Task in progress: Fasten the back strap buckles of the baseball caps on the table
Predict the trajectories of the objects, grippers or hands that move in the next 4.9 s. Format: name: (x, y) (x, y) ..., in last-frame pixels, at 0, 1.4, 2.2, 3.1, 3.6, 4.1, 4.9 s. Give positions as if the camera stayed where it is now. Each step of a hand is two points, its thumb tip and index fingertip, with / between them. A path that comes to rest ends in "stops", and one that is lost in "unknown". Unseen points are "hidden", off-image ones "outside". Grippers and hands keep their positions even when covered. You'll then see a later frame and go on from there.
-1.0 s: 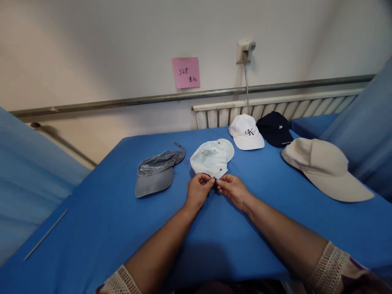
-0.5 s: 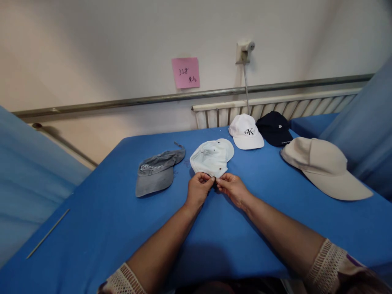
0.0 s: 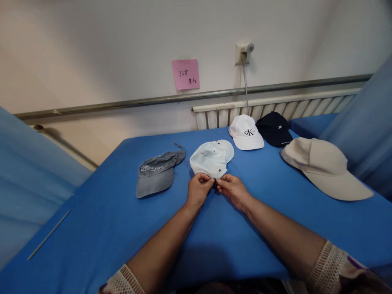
left hand: (215, 180)/(209, 181) (214, 184)/(215, 179) (217, 186)/(216, 180) (215, 180)/(215, 186) (215, 181)/(213, 187) (214, 178)/(213, 184) (215, 180)/(214, 183)
right hand: (217, 180)/(219, 181) (222, 175)/(222, 173) (219, 177)/(224, 179) (221, 177)/(225, 178) (219, 179)/(222, 178) stops

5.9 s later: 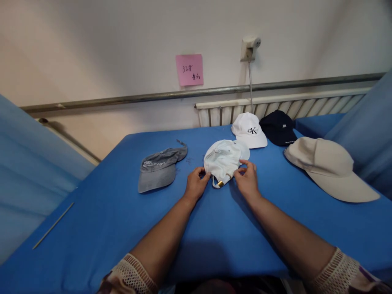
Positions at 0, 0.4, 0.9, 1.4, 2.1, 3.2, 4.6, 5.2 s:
pale blue baseball cap: (224, 160) (228, 162) (228, 164) (224, 170) (222, 169) (225, 178) (213, 179) (210, 182)
left hand: (211, 173)/(210, 172) (213, 173)/(217, 173) (216, 178)/(215, 176) (206, 179)/(206, 178) (200, 176)/(200, 176) (219, 181)/(217, 180) (195, 168)/(193, 168) (188, 163)/(190, 161)
right hand: (234, 170)/(236, 161) (223, 178)/(221, 178) (222, 178)/(223, 179) (228, 176)/(227, 172) (237, 169)/(236, 170) (223, 177)/(225, 179) (234, 173)/(233, 175) (227, 182)/(228, 185)

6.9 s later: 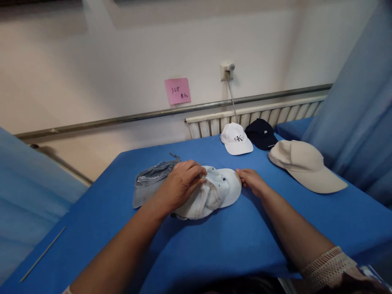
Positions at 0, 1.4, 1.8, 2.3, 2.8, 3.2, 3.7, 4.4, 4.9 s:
pale blue baseball cap: (211, 193) (269, 173) (269, 177) stops
gray denim baseball cap: (152, 180) (152, 180) (152, 180) (148, 182) (175, 174) (185, 174) (197, 175) (201, 180) (204, 180)
left hand: (204, 179)/(205, 177) (261, 142)/(264, 144) (233, 159)/(236, 156) (170, 178)/(163, 173) (177, 184)/(183, 179) (174, 181)/(178, 181) (187, 178)/(190, 173) (182, 185)/(188, 178) (203, 188)/(206, 181)
right hand: (235, 170)/(236, 176) (294, 187)/(298, 186) (304, 194)/(304, 193) (205, 182)/(205, 182) (217, 172)/(217, 171) (219, 174)/(218, 172) (211, 182)/(212, 167) (212, 174)/(213, 176) (218, 175)/(217, 174)

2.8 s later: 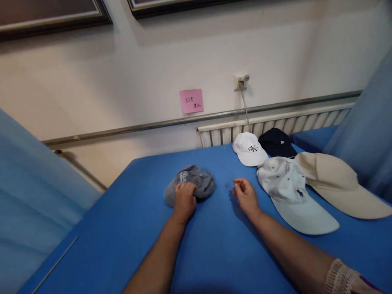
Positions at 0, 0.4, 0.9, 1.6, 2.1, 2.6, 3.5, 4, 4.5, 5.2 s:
gray denim baseball cap: (190, 185) (200, 185) (214, 187) (217, 193) (222, 193) (217, 194) (216, 197) (214, 198) stops
left hand: (192, 195)/(197, 190) (189, 191)/(192, 191) (203, 189)/(205, 184) (196, 196)/(202, 189) (220, 202)/(222, 194) (216, 197)/(214, 199) (212, 198)/(214, 191) (221, 202)/(220, 198) stops
right hand: (235, 185)/(234, 183) (236, 187)/(234, 184) (227, 194)/(227, 179) (229, 187)/(230, 189) (235, 188)/(234, 186) (221, 216)/(217, 199) (228, 197)/(225, 190) (223, 203)/(224, 200) (223, 205)/(225, 203) (225, 205)/(221, 198)

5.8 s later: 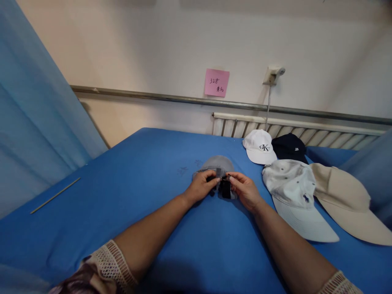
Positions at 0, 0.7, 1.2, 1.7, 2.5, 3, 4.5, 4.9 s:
left hand: (222, 179)/(220, 183) (210, 165)/(210, 171) (220, 179)/(217, 186) (219, 184)/(217, 188) (221, 186)/(218, 191) (227, 193)/(224, 182) (223, 183)/(220, 178) (222, 182)/(219, 179)
right hand: (230, 179)/(227, 175) (229, 181)/(228, 175) (223, 185)/(224, 178) (222, 188)/(222, 180) (221, 189)/(221, 181) (227, 180)/(226, 182) (223, 184)/(224, 179) (224, 187)/(222, 180)

